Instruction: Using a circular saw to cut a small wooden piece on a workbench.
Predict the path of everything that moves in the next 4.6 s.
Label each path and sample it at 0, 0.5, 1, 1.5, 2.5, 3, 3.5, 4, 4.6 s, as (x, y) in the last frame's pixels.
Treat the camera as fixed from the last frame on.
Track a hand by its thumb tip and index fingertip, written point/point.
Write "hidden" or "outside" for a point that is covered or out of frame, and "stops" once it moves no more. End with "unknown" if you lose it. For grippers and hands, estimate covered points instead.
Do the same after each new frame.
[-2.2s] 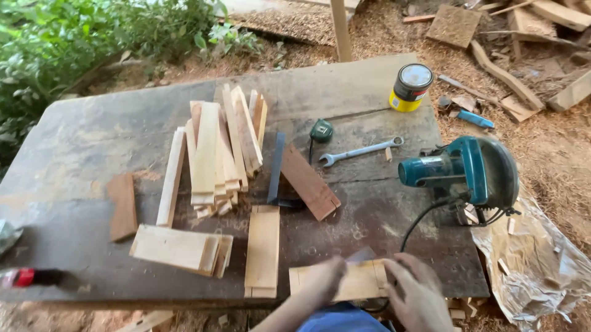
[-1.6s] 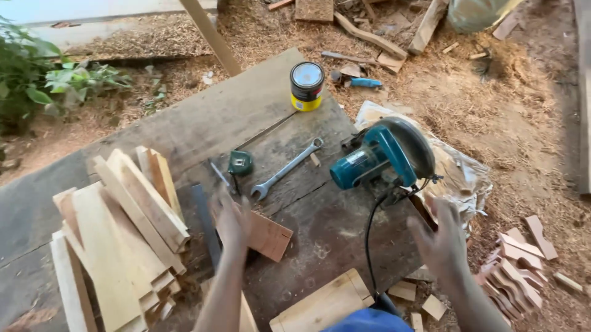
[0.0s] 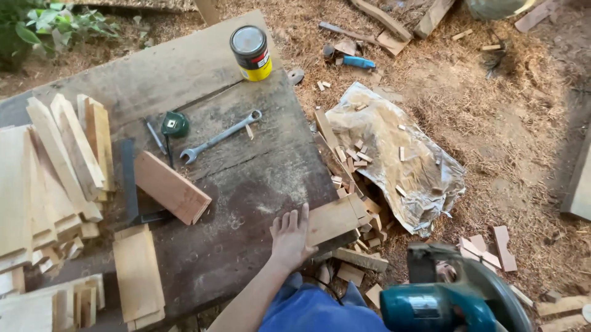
teal circular saw: (457, 300) (379, 257) (389, 271) (411, 288) (447, 330) (442, 324) (438, 317) (380, 254) (362, 249)
short pale board with marked ends: (323, 224) (300, 210) (293, 210) (311, 225) (269, 255) (276, 226) (325, 240) (309, 216) (303, 209)
left hand: (314, 250)/(305, 204) (303, 239)/(298, 210) (291, 256)/(284, 213) (293, 257)/(293, 219) (332, 308)/(322, 278) (280, 260)/(288, 213) (330, 265)/(335, 227) (306, 243)/(302, 216) (287, 277)/(302, 233)
right hand: (479, 324)/(479, 302) (376, 281)/(383, 264) (388, 290)/(393, 275) (407, 311)/(410, 296) outside unknown

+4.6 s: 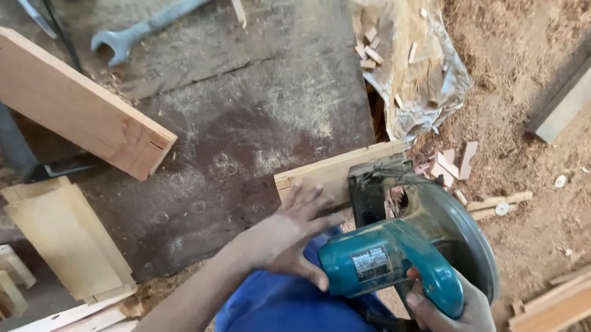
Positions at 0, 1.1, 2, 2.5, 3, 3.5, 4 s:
left hand: (323, 294)/(337, 216) (355, 311)/(348, 227) (353, 299)/(351, 226) (351, 306)/(351, 227) (350, 306)/(350, 226) (350, 305)/(351, 225) (348, 302)/(349, 225)
right hand: (412, 299)/(417, 275) (418, 308)/(430, 294) (426, 319)/(434, 297) (425, 317)/(433, 293) (424, 317)/(431, 293) (421, 315)/(425, 290) (421, 314)/(430, 294)

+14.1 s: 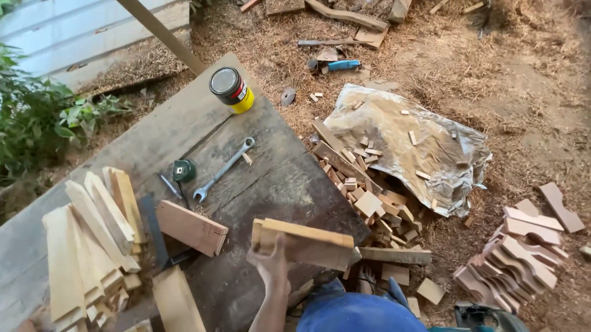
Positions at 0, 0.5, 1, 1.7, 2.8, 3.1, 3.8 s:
teal circular saw: hidden hidden hidden (364, 225) (344, 221) stops
short pale board with marked ends: (303, 244) (315, 240) (319, 213) (306, 209) (289, 212) stops
left hand: (288, 236)/(260, 239) (302, 261)/(306, 222) (316, 238)/(307, 202) (302, 237)/(293, 209) (309, 270)/(294, 229) stops

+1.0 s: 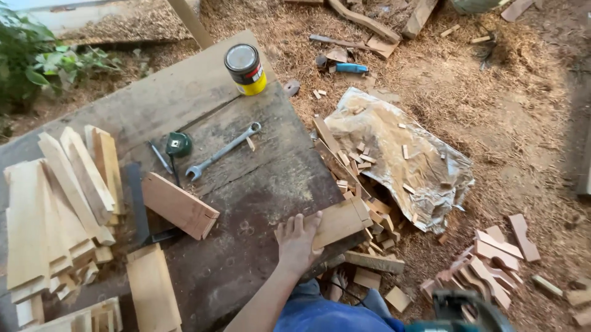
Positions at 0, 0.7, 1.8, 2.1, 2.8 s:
teal circular saw: hidden (385, 250) (361, 241) stops
short pale board with marked ends: (325, 224) (316, 219) (297, 219) stops
left hand: (322, 252)/(320, 213) (314, 251)/(306, 219) (320, 289)/(304, 240) stops

